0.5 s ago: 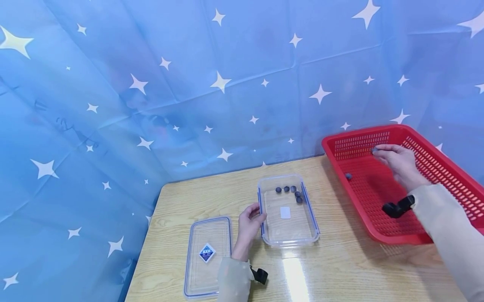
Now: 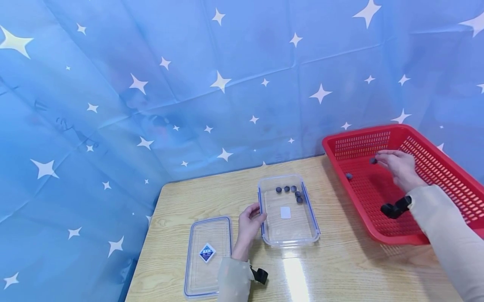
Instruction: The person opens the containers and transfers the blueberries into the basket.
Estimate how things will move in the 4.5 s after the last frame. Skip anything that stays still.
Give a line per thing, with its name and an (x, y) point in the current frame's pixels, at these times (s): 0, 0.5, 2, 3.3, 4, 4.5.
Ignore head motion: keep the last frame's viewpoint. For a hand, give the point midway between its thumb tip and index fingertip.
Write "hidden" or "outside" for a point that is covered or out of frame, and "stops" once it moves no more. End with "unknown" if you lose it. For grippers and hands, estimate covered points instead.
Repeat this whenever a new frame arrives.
dark blueberry: (373, 161) (350, 171) stops
right hand: (383, 153) (380, 148) (322, 162) (296, 189) (296, 194) (295, 194)

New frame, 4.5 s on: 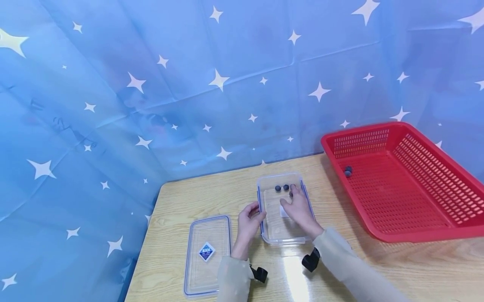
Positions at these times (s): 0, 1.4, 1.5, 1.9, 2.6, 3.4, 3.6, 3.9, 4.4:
dark blueberry: hidden (282, 220) (282, 222) (280, 222) (279, 208) (301, 185) (310, 181) (324, 175) (352, 167)
right hand: (294, 192) (286, 212) (285, 215) (286, 220) (285, 204) (309, 179) (315, 175) (329, 168) (359, 160)

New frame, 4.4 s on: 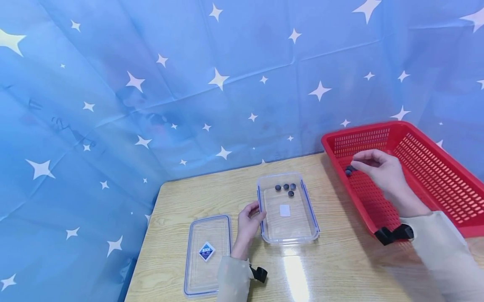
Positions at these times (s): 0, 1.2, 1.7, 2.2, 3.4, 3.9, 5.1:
dark blueberry: (352, 167) (386, 157) hidden hidden hidden hidden hidden
right hand: (360, 160) (394, 149) (391, 148) (373, 147) (326, 160) (304, 173) (288, 187)

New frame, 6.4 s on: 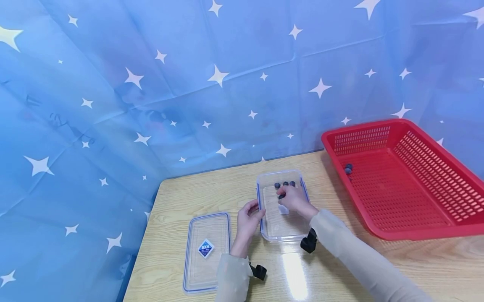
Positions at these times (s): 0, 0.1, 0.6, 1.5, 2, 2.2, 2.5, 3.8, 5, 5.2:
dark blueberry: (281, 196) (281, 197) (279, 199) (278, 198) (287, 188) (293, 184) (310, 174) (374, 161) (388, 157) (362, 182)
right hand: (285, 198) (285, 199) (287, 201) (283, 197) (293, 187) (300, 182) (317, 172) (380, 157) (395, 150) (395, 150)

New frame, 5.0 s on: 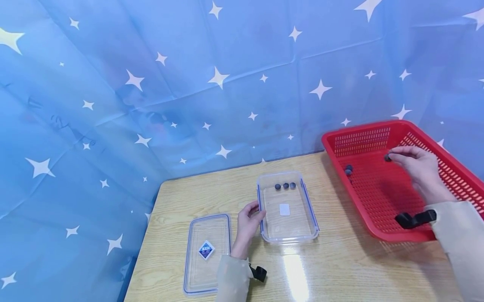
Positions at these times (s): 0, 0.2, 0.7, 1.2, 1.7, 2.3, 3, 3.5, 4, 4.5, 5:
dark blueberry: (388, 158) (362, 183) stops
right hand: (395, 152) (396, 151) (381, 151) (357, 152) (330, 157) (307, 164) (285, 173) (282, 179) stops

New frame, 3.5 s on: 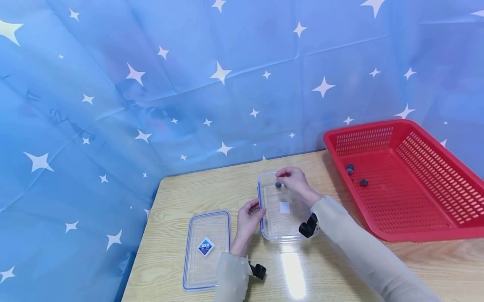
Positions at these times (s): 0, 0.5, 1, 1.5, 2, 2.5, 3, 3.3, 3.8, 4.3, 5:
dark blueberry: (278, 185) (278, 185) (278, 185) (278, 185) (278, 185) (275, 189) (275, 192) (275, 192) (274, 189) (276, 177) (292, 165)
right hand: (284, 177) (283, 177) (281, 181) (282, 179) (279, 180) (278, 183) (278, 188) (278, 189) (279, 185) (282, 175) (301, 162)

